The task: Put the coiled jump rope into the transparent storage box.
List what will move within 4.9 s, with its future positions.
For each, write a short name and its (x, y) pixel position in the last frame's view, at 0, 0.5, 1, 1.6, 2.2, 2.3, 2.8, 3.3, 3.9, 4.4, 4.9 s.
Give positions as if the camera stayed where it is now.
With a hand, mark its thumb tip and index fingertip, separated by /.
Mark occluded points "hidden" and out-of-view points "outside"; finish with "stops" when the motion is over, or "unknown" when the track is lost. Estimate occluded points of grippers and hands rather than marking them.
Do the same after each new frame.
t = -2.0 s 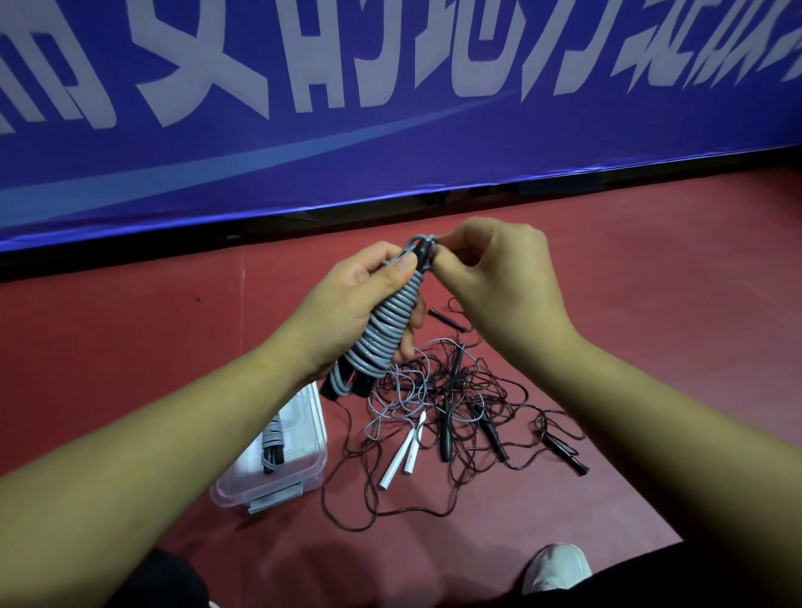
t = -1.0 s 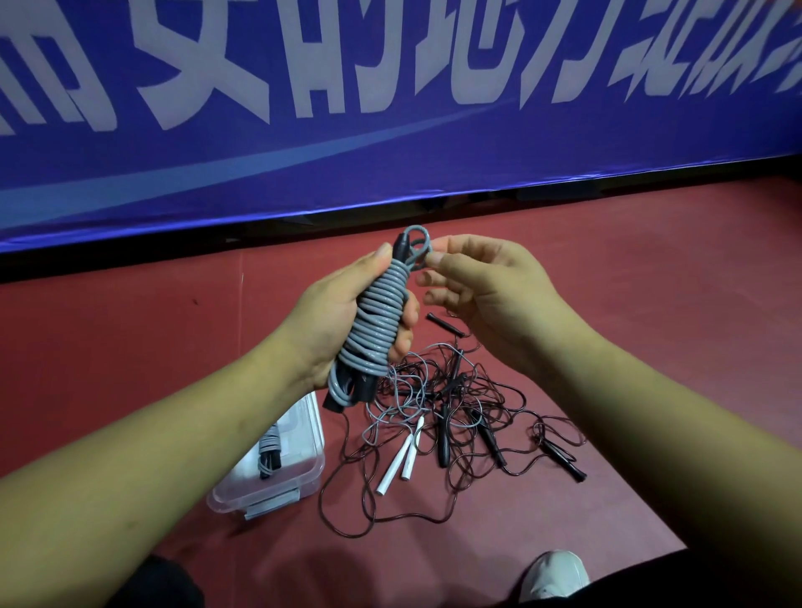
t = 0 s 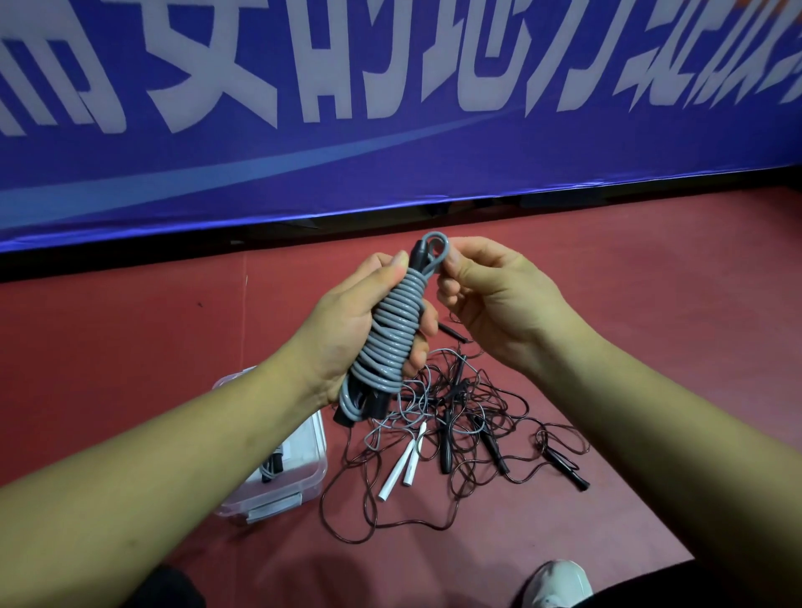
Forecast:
coiled gray jump rope with black handles: (391, 332) (389, 337) (393, 339) (384, 330) (386, 343) (390, 344) (391, 343) (381, 331) (390, 343) (321, 315) (265, 374)
left hand: (411, 260)/(410, 267) (412, 265)/(403, 283) (419, 270)/(409, 287) (410, 257)/(412, 262) (416, 271)/(406, 287) (420, 272)/(408, 289) (421, 269)/(411, 286) (407, 259)/(400, 278) (411, 276)/(420, 278) (323, 283)/(335, 287) (261, 366)/(258, 356)
right hand: (439, 257)/(433, 252) (450, 267)/(433, 260) (452, 256)/(446, 258) (438, 271)/(423, 249) (437, 256)/(436, 276) (445, 259)/(436, 267) (442, 260)/(432, 257) (431, 254)/(435, 250) (462, 243)/(452, 259) (362, 270)/(361, 273) (269, 328)/(276, 332)

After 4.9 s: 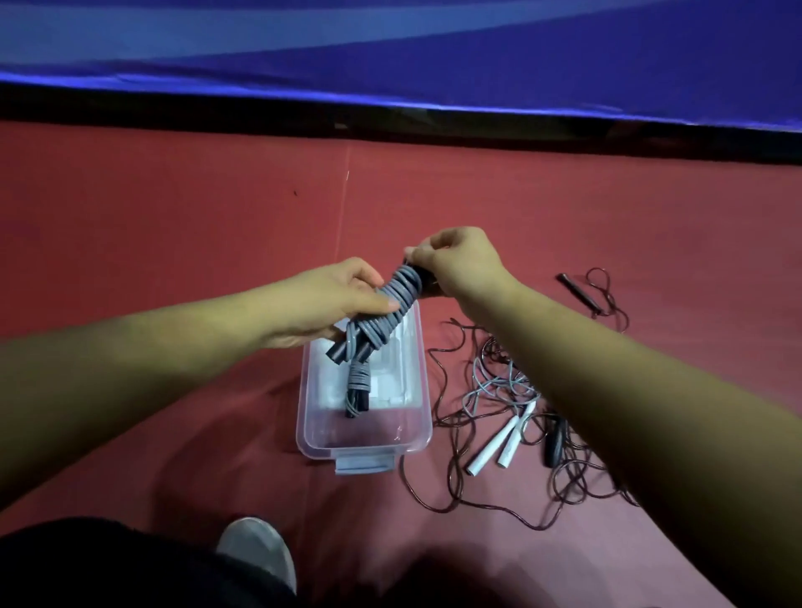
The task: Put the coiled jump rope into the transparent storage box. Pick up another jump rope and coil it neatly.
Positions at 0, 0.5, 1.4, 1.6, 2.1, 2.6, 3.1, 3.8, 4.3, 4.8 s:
coiled gray jump rope with black handles: (382, 311) (361, 361) (356, 380) stops
gray jump rope with white handles: (499, 395) (499, 395) (499, 395) (499, 395) (499, 395) (515, 379) (590, 393) (751, 477) (759, 433) (680, 410)
left hand: (394, 309)/(388, 293) (363, 378)/(362, 364) (398, 313)/(403, 320) (492, 330)/(486, 339) (479, 420)/(485, 400) (488, 421)/(476, 420) (647, 337)/(627, 345) outside (724, 295)/(723, 372) (701, 297)/(650, 320)
right hand: (406, 256)/(414, 264) (359, 331)/(374, 324) (489, 322)/(496, 321) (529, 375)/(542, 365) (529, 431)/(542, 405) (525, 439)/(538, 419) (625, 369)/(629, 385) outside outside outside

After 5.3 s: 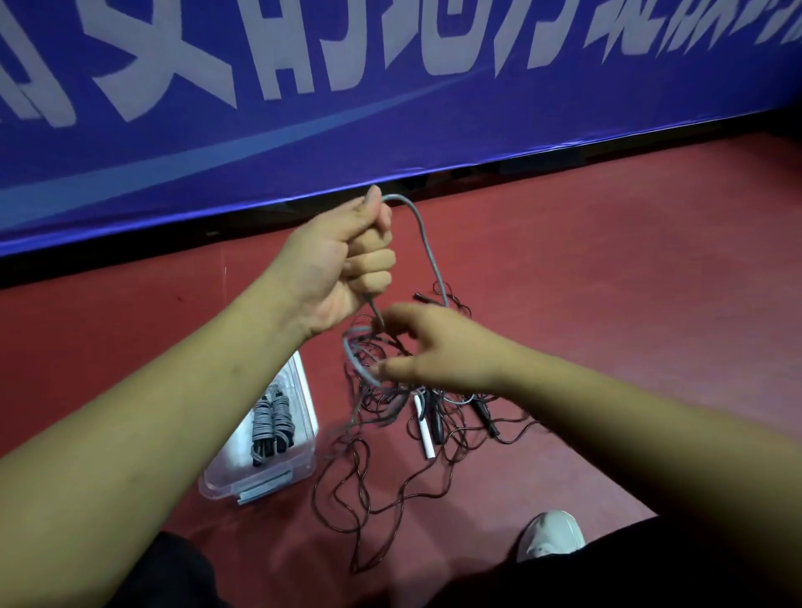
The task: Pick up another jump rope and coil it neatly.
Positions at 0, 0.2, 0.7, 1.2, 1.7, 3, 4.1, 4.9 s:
gray jump rope with white handles: (388, 332) (403, 359) (425, 340) (431, 358) (401, 335) (429, 356) (403, 365) (398, 371)
left hand: (380, 193)/(380, 221) (372, 188)/(376, 215) (427, 308)/(442, 314) (446, 344)/(438, 330) (369, 260)/(361, 259) (447, 353)/(440, 380) (382, 305)/(363, 335) (394, 303)/(382, 329)
right hand: (372, 367)/(371, 335) (382, 359)/(385, 361) (447, 252)/(446, 260) (446, 244)/(460, 246) (411, 303)/(416, 339) (464, 194)/(465, 227) (499, 278)/(517, 265) (484, 324)/(483, 235)

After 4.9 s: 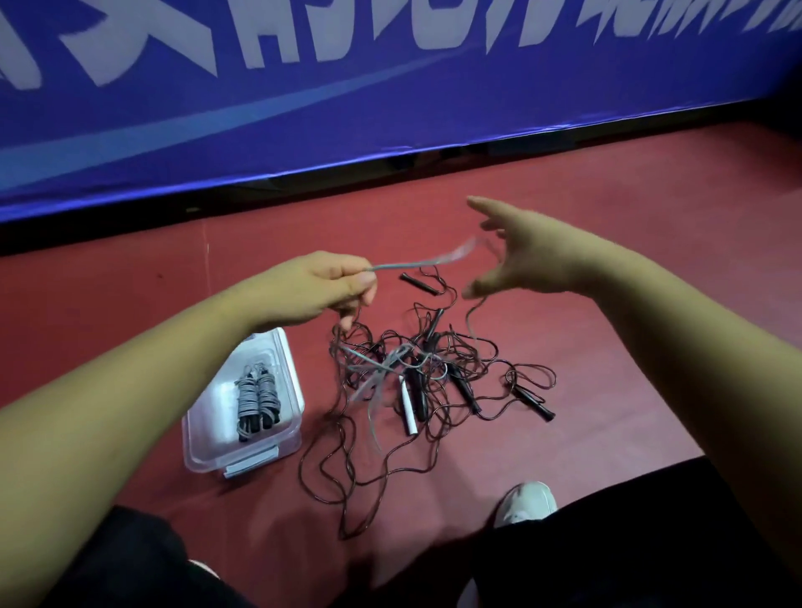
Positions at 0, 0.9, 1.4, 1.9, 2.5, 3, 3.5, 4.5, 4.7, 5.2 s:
gray jump rope with white handles: (382, 345) (390, 363) (409, 350) (400, 337) (386, 300) (396, 333) (368, 308) (373, 292) (363, 303) (391, 302)
left hand: (379, 278)/(367, 304) (404, 278)/(394, 307) (382, 296)/(371, 311) (373, 319)/(377, 323) (281, 191)/(269, 189) (392, 276)/(395, 278) (274, 240)/(275, 239) (348, 234)/(321, 218) (302, 243)/(279, 229) (391, 257)/(363, 253)
right hand: (467, 299)/(468, 212) (400, 297)/(408, 299) (470, 164)/(482, 205) (507, 179)/(504, 219) (478, 297)/(484, 314) (399, 270)/(418, 288) (479, 308)/(485, 320) (434, 295)/(442, 302) (485, 314)/(485, 325) (398, 277)/(406, 291)

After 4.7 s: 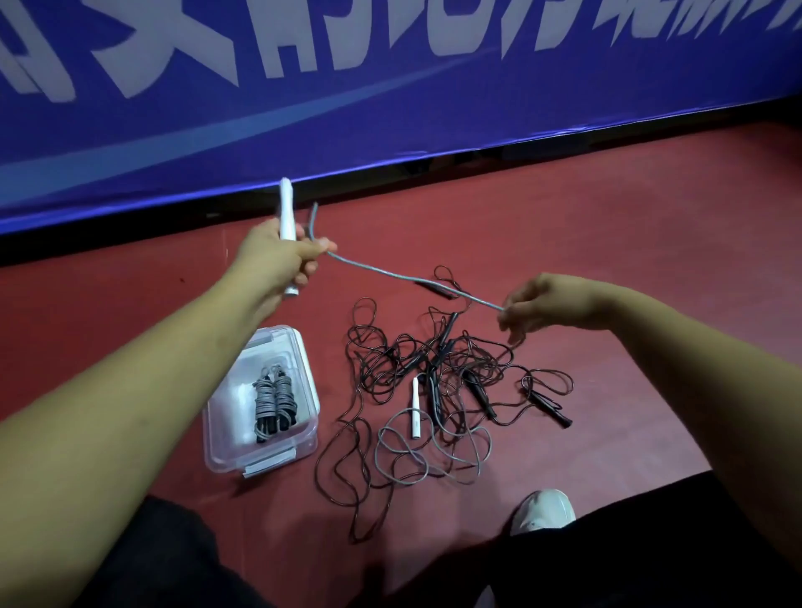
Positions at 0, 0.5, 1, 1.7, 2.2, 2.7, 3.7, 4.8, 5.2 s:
gray jump rope with white handles: (382, 307) (411, 307) (373, 273) (421, 289) (388, 288) (407, 305) (415, 301) (382, 308) (360, 305)
left hand: (323, 249)/(301, 235) (412, 262)/(384, 258) (310, 216)/(283, 211) (369, 231)/(347, 227) (329, 231)/(300, 234) (360, 222)/(336, 225) (372, 233)/(365, 236) (358, 231)/(346, 231) (304, 251)/(304, 249)
right hand: (503, 319)/(504, 330) (418, 282)/(427, 297) (497, 320)/(498, 332) (459, 310)/(479, 327) (469, 245)/(467, 263) (461, 284)/(471, 302) (475, 283)/(491, 301) (461, 265)/(475, 300) (492, 289)/(495, 306)

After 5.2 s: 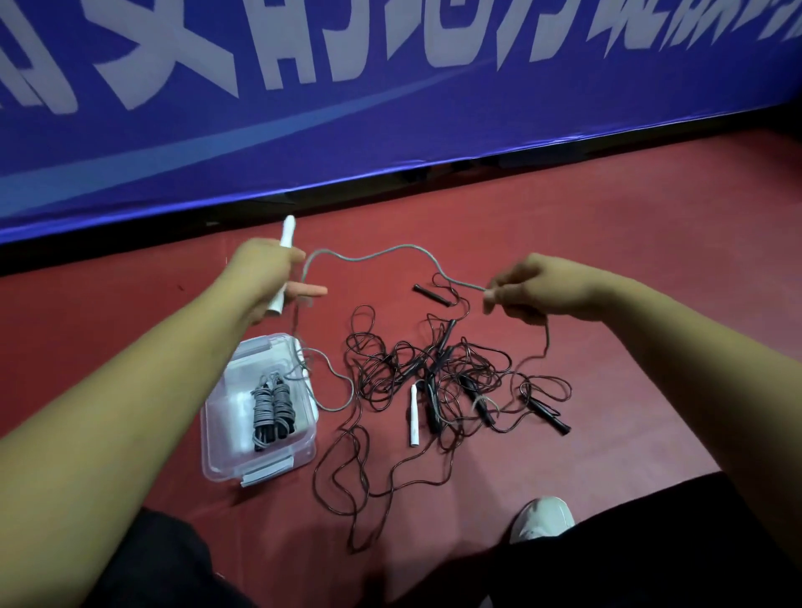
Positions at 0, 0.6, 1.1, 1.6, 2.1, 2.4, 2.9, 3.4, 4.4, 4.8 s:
gray jump rope with white handles: (357, 313) (369, 313) (368, 324) (382, 337) (360, 320) (354, 321) (364, 319) (384, 338) (380, 344) (414, 342)
left hand: (302, 260)/(302, 258) (347, 214)/(339, 226) (327, 228)/(344, 264) (378, 234)/(415, 281) (304, 207)/(320, 226) (310, 216)/(320, 248) (334, 191)/(337, 216) (354, 228)/(372, 246) (340, 242)/(345, 247) (448, 311)/(458, 331)
right hand: (488, 297)/(491, 313) (469, 289)/(473, 302) (459, 286)/(458, 305) (421, 272)/(423, 289) (478, 320)/(474, 330) (430, 222)/(422, 240) (441, 315)/(451, 325) (423, 259)/(420, 275) (471, 243)/(470, 253) (468, 232)/(469, 236)

